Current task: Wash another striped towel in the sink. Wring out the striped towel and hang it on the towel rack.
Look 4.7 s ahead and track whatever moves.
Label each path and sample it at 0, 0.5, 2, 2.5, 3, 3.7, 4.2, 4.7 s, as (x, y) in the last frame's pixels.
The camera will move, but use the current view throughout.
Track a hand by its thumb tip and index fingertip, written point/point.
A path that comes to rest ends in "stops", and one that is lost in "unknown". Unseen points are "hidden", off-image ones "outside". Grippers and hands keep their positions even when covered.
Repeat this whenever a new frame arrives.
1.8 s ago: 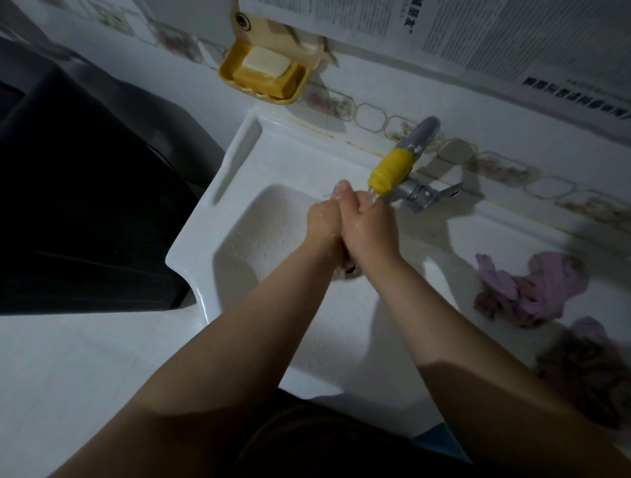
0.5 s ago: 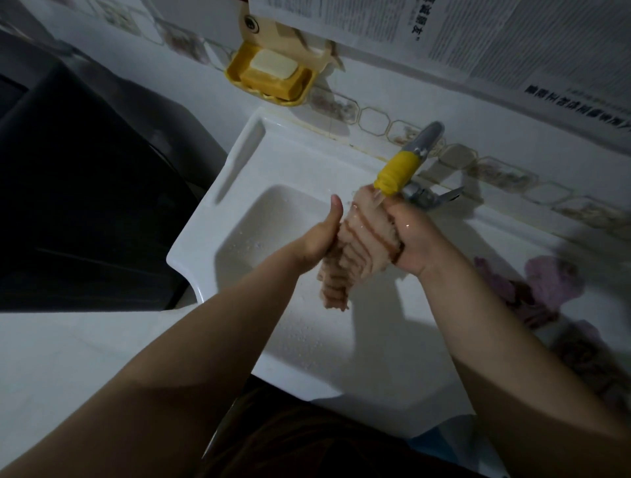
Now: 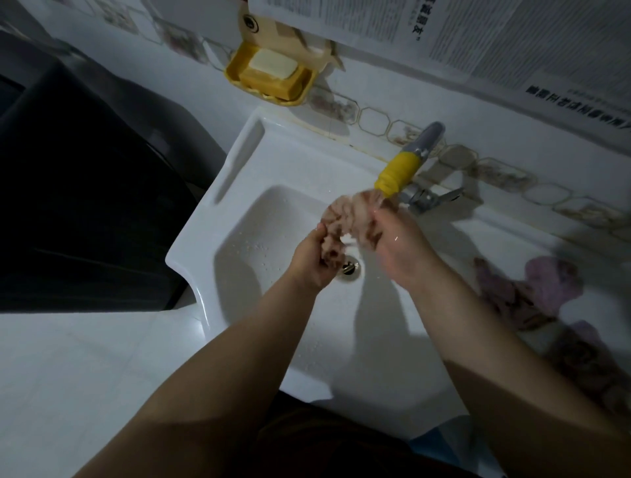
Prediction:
orange striped towel: (350, 219) (363, 203) (357, 242) (347, 245) (369, 216) (336, 260) (320, 251) (276, 233)
left hand: (320, 229)/(336, 235) (350, 210)/(368, 218) (317, 287)/(314, 291) (347, 204)/(363, 229) (365, 183)/(382, 188) (303, 278)/(304, 272) (316, 265)/(316, 270) (304, 238)/(295, 232)
right hand: (353, 192)/(353, 223) (341, 194)/(343, 202) (390, 204)/(391, 197) (393, 242)/(399, 228) (432, 212)/(433, 193) (348, 272)/(353, 249) (333, 246)/(359, 260) (341, 248)/(329, 216)

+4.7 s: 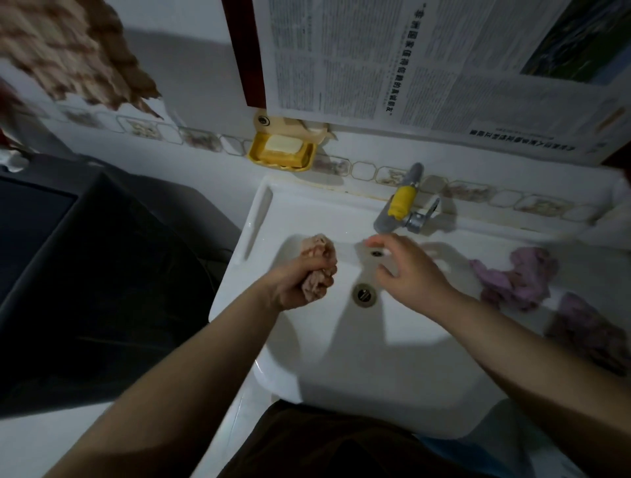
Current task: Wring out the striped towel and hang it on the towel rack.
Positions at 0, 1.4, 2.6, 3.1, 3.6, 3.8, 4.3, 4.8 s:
orange striped towel: (317, 266) (359, 253) hidden hidden hidden (355, 264) (230, 217) (111, 187)
left hand: (341, 266)/(332, 262) (349, 270)/(335, 272) (357, 260)/(371, 239) unknown
right hand: (372, 266)/(357, 244) (357, 270)/(369, 236) (345, 280)/(350, 282) (335, 284)/(354, 281) (334, 295)/(355, 293) (341, 244)/(341, 270) (236, 212)/(249, 215) (134, 116)/(126, 115)

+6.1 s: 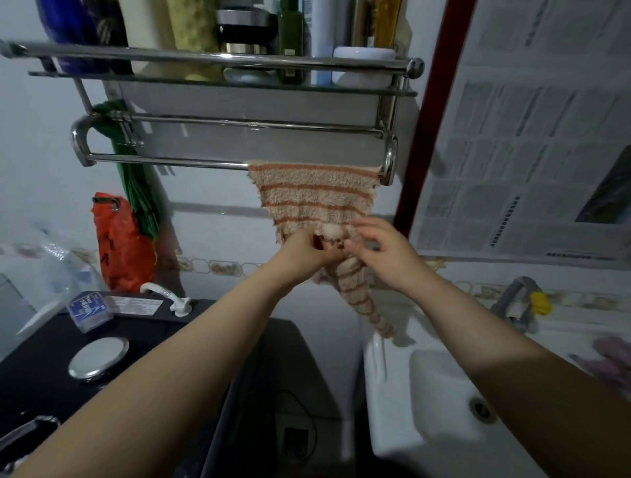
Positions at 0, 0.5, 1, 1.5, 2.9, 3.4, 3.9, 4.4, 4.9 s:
orange striped towel: (350, 278) (317, 275) (317, 274) (319, 127) (314, 163) (318, 153) (300, 139) (302, 134) (324, 139)
left hand: (348, 249)/(346, 242) (291, 224)/(285, 218) (290, 239)/(280, 254) (302, 156)/(297, 117) (297, 125)/(278, 123) (305, 122)/(299, 148) (271, 118)/(268, 122) (277, 135)/(267, 129) (400, 194)/(402, 188)
right hand: (345, 240)/(346, 229) (352, 261)/(352, 253) (367, 229)/(370, 225) (337, 107)/(326, 91) (323, 125)/(334, 133) (319, 132)/(315, 137) (324, 142)/(343, 140) (320, 144)/(337, 133) (414, 195)/(411, 191)

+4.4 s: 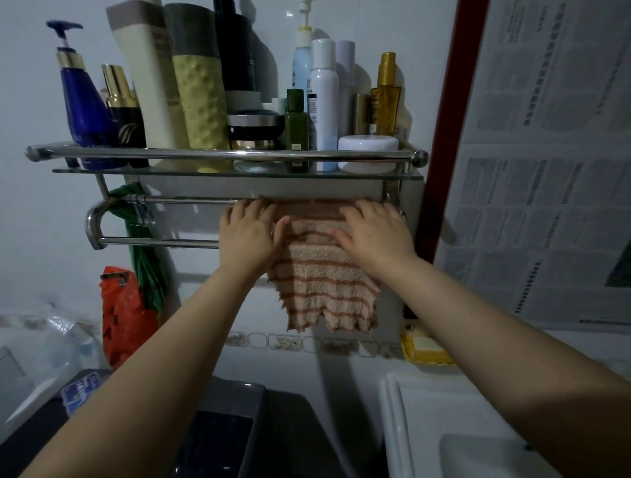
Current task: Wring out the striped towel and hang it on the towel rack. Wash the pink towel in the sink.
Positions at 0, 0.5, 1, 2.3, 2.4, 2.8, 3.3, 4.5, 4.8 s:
orange striped towel: (310, 217) (332, 224) hidden hidden hidden hidden hidden hidden hidden
pink towel: outside outside outside (564, 474) (565, 471) (554, 453) (552, 451) outside outside
chrome faucet lever: hidden hidden (615, 383) (581, 386) (572, 384) (570, 393) (571, 397) (590, 391) (590, 391)
left hand: (285, 216)/(274, 207) (415, 277)/(416, 270) (562, 398)/(562, 398) (551, 430)/(565, 435) (546, 423)/(566, 425) (563, 414)/(549, 407) (561, 411)/(552, 408) (542, 418)/(569, 439) (552, 421)/(563, 431)
right hand: (328, 226)/(344, 211) (429, 275)/(425, 270) (587, 403)/(579, 400) (575, 386)/(580, 394) (557, 376)/(565, 383) (565, 387)/(567, 390) (566, 387)/(564, 395) (542, 405)/(557, 427) (538, 400)/(543, 421)

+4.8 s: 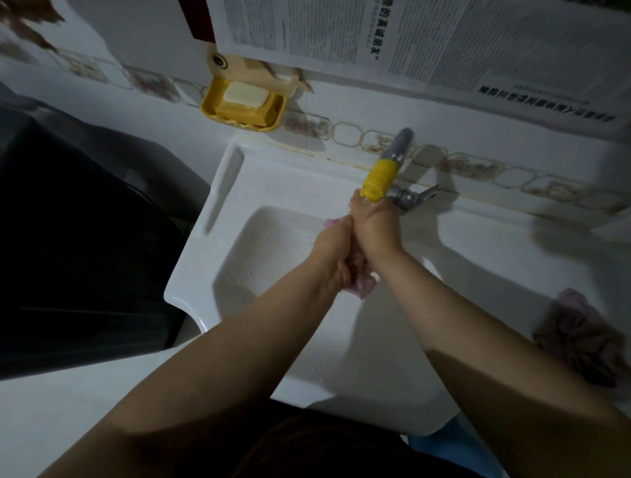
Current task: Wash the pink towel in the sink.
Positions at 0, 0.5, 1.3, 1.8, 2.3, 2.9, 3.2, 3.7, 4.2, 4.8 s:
pink towel: (359, 266) (334, 285) (332, 248) (359, 269) (342, 252) (358, 275) (360, 269) (356, 250) (355, 237) (365, 268)
left hand: (355, 215)/(358, 227) (327, 214)/(339, 225) (316, 197)/(322, 209) (353, 218)/(361, 226) (329, 200)/(342, 224) (354, 207)/(366, 224) (356, 212)/(367, 226) (351, 223)/(361, 232) (308, 198)/(341, 217) (355, 213)/(373, 224)
right hand: (350, 191)/(347, 213) (326, 204)/(328, 225) (343, 205)/(348, 230) (363, 192)/(358, 207) (346, 213)/(340, 229) (347, 187)/(349, 216) (348, 189)/(350, 212) (352, 211)/(348, 233) (369, 192)/(366, 206) (363, 188)/(359, 210)

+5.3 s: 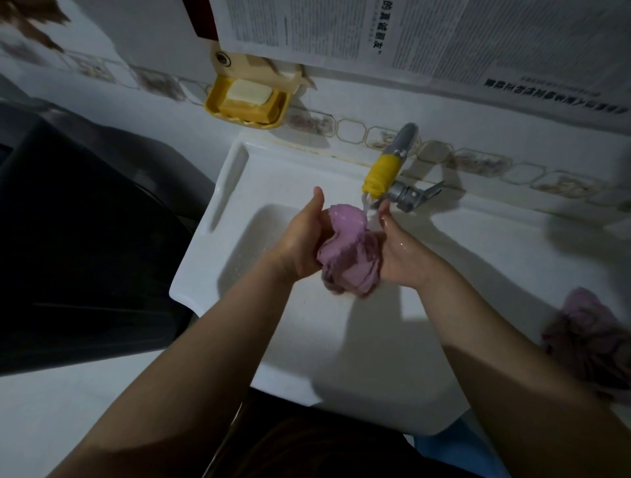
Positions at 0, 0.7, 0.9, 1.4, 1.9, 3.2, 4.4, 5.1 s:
pink towel: (350, 249) (353, 258) (356, 277) (360, 253) (368, 240) (352, 253) (341, 277) (352, 246)
left hand: (322, 191)/(359, 222) (331, 228)/(338, 247) (350, 219)/(366, 238) (351, 196)/(367, 228) (354, 221)/(368, 248) (354, 212)/(345, 232) (325, 191)/(352, 213) (355, 236)/(349, 240)
right hand: (369, 205)/(335, 238) (374, 211)/(360, 219) (340, 212)/(349, 244) (368, 188)/(362, 211) (371, 192)/(361, 197) (364, 213)/(373, 212) (334, 191)/(335, 217) (381, 195)/(387, 208)

